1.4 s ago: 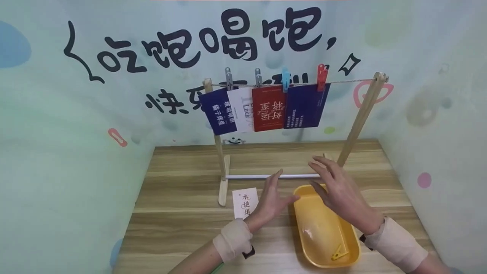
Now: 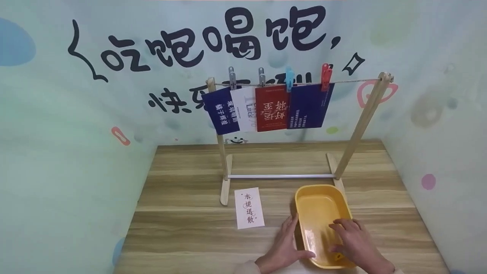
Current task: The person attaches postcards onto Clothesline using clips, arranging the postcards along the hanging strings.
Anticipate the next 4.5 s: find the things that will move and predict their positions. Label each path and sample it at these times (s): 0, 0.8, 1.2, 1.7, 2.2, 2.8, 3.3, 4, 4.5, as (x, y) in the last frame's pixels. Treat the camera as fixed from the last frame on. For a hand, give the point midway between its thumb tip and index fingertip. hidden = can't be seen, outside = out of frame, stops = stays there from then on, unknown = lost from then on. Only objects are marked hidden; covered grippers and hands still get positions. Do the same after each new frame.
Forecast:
yellow clothespin: (339, 256) (339, 254) (334, 246) (330, 239) (330, 237) (324, 224) (318, 218) (303, 209) (301, 211)
left hand: (304, 226) (303, 236) (305, 235) (305, 236) (299, 235) (272, 218) (249, 206) (244, 200) (246, 203)
right hand: (328, 232) (341, 242) (337, 240) (331, 233) (330, 232) (324, 219) (319, 211) (304, 201) (301, 203)

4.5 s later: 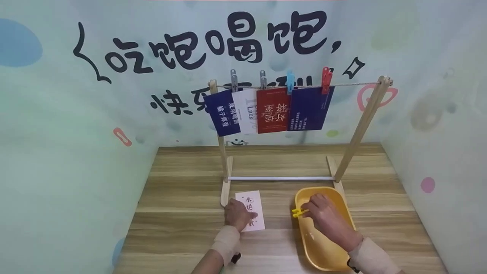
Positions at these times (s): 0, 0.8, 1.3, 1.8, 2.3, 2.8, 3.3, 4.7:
yellow clothespin: (301, 213) (300, 219) (303, 218) (305, 208) (323, 178) (345, 139) (360, 109) (360, 79)
white postcard with red characters: (250, 211) (247, 212) (252, 214) (266, 205) (286, 178) (305, 150) (326, 126) (344, 108)
left hand: (246, 205) (241, 206) (245, 207) (260, 201) (280, 175) (298, 148) (316, 125) (334, 109)
right hand: (301, 205) (301, 212) (303, 210) (307, 201) (326, 171) (349, 133) (366, 101) (362, 69)

